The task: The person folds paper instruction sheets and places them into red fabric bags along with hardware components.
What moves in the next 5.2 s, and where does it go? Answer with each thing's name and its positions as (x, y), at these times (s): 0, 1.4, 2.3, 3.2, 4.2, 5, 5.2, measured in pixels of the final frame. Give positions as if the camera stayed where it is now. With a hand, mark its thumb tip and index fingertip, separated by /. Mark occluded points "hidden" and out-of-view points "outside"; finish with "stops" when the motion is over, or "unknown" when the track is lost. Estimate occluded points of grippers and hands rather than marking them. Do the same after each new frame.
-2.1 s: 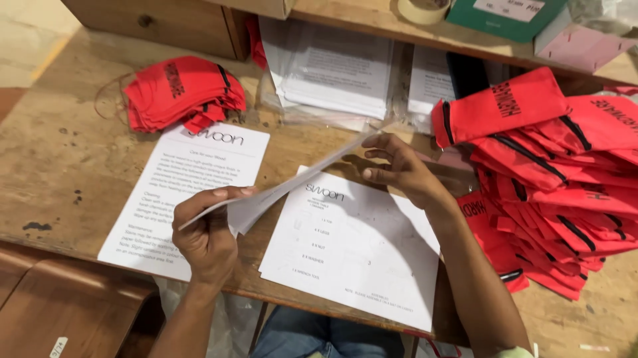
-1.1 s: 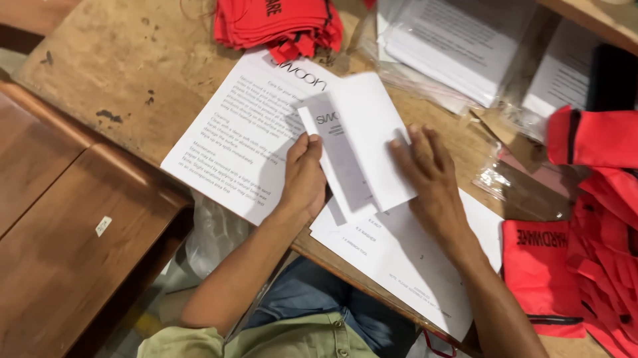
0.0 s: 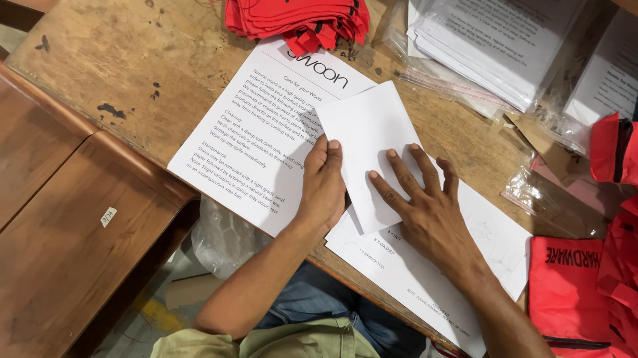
white folded instruction sheets: (372, 152) (381, 190) (388, 196) (409, 165) (393, 184) (397, 186) (400, 184)
left hand: (334, 141)/(355, 134) (355, 178)/(375, 146) (350, 179)/(373, 146) (404, 261)/(413, 222) (388, 265)/(396, 246) (390, 262)/(403, 243) (398, 262)/(408, 239)
right hand: (408, 213)/(369, 176) (400, 247)/(424, 214) (406, 283)/(428, 251) (431, 203)/(450, 178) (416, 232)/(401, 205) (417, 237)/(401, 210) (423, 234)/(408, 206)

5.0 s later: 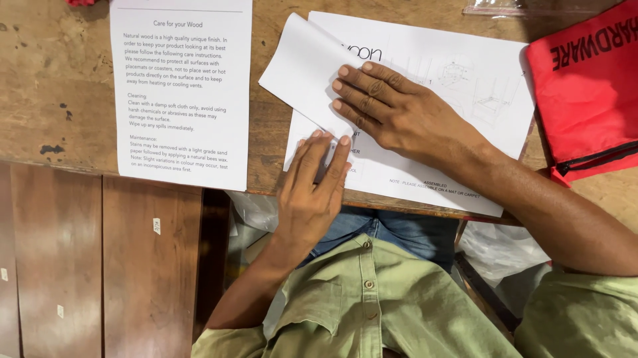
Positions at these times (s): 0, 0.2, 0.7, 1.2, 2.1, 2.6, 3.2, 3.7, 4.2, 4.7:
white folded instruction sheets: (311, 78) (311, 73) (322, 75) (322, 72) (313, 91) (316, 96) (352, 63) (314, 84) (319, 91) (330, 181)
left hand: (349, 165)/(347, 140) (355, 161)/(349, 133) (379, 135)/(355, 133) (393, 132)/(362, 125) (303, 61)/(295, 28) (255, 67)/(260, 57) (283, 60)/(289, 52) (270, 62)/(276, 48) (273, 67)/(280, 53) (285, 117)/(287, 121)
right hand: (376, 117)/(335, 100) (380, 109)/(338, 92) (435, 74)/(405, 53) (424, 108)/(405, 64) (341, 90)/(363, 56) (367, 65)/(357, 55) outside outside outside outside

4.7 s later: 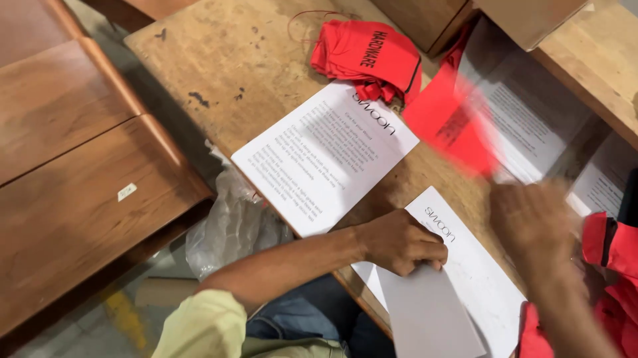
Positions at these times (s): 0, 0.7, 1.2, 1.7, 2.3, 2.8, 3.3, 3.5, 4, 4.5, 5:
white folded instruction sheets: (429, 313) (563, 247) (536, 246) (519, 235) (505, 241) (501, 244) (521, 251) (520, 254) (588, 266) (523, 266) (490, 272)
red HARDWARE zip pouch: (451, 124) (463, 198) (538, 215) (527, 234) (504, 240) (516, 246) (518, 257) (513, 265) (473, 234) (469, 225) (465, 218)
left hand: (427, 251)/(435, 256) (483, 235)/(493, 201) (495, 227)/(504, 213) (526, 260)/(528, 235) (515, 266)/(525, 257) (517, 286)/(536, 263) (495, 292)/(487, 269) (474, 306)/(469, 287) (462, 254)/(461, 248) (464, 236)/(461, 231) (470, 231)/(464, 229)
right hand: (500, 188)/(501, 197) (563, 263)/outside (542, 261)/(529, 252) (498, 260)/(497, 257) (501, 268)/(490, 262) (496, 276)/(487, 268) (510, 277)/(502, 271) (520, 271)/(510, 267) (559, 273)/(567, 263) (509, 289)/(516, 269) (480, 295)/(476, 273)

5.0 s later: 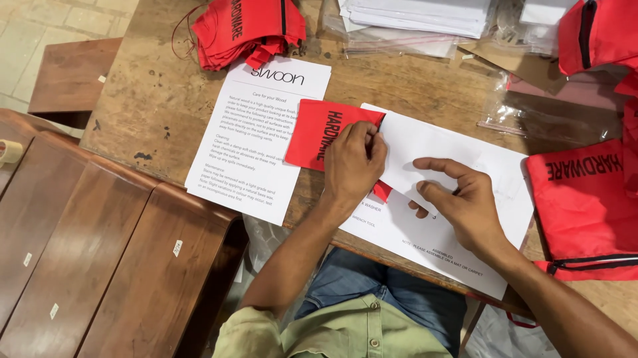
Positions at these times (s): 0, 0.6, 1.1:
red HARDWARE zip pouch: (334, 137) (348, 114) (359, 111)
left hand: (379, 134)/(373, 135) (389, 133)/(387, 126) (395, 152)/(396, 136)

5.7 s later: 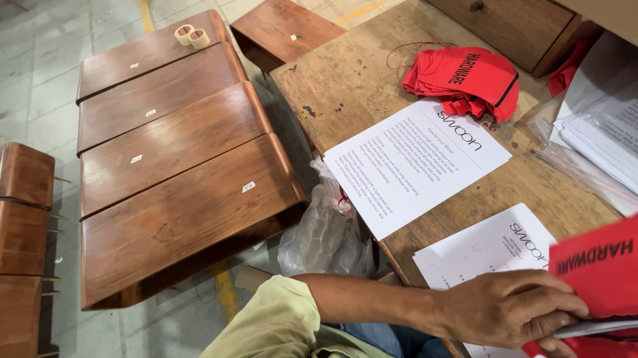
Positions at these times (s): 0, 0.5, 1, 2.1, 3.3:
red HARDWARE zip pouch: (598, 278) (595, 265) (581, 285) outside hidden
left hand: (567, 331)/(576, 313) (561, 332)/(579, 316) (574, 298)/(623, 292) (518, 301)/(549, 285) (491, 243)/(496, 241)

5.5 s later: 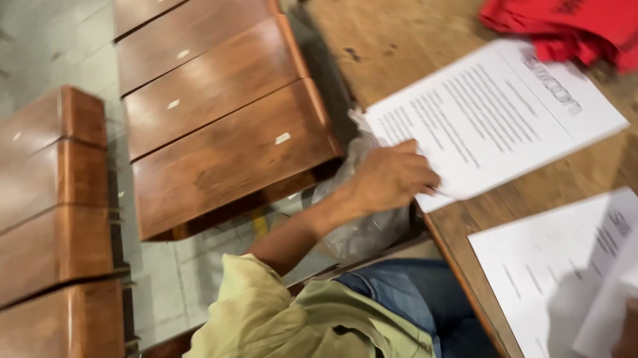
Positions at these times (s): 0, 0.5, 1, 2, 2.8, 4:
Swoon wood care sheet: (493, 119) (509, 142) (490, 203) hidden hidden hidden
Swoon assembly diagram sheet: hidden hidden (574, 271) (460, 182) (555, 129) outside
left hand: (425, 193)/(433, 185) (415, 158)/(415, 155) (391, 172)/(408, 145) (404, 161)/(425, 121) (480, 151)/(468, 86) (533, 149)/(530, 128)

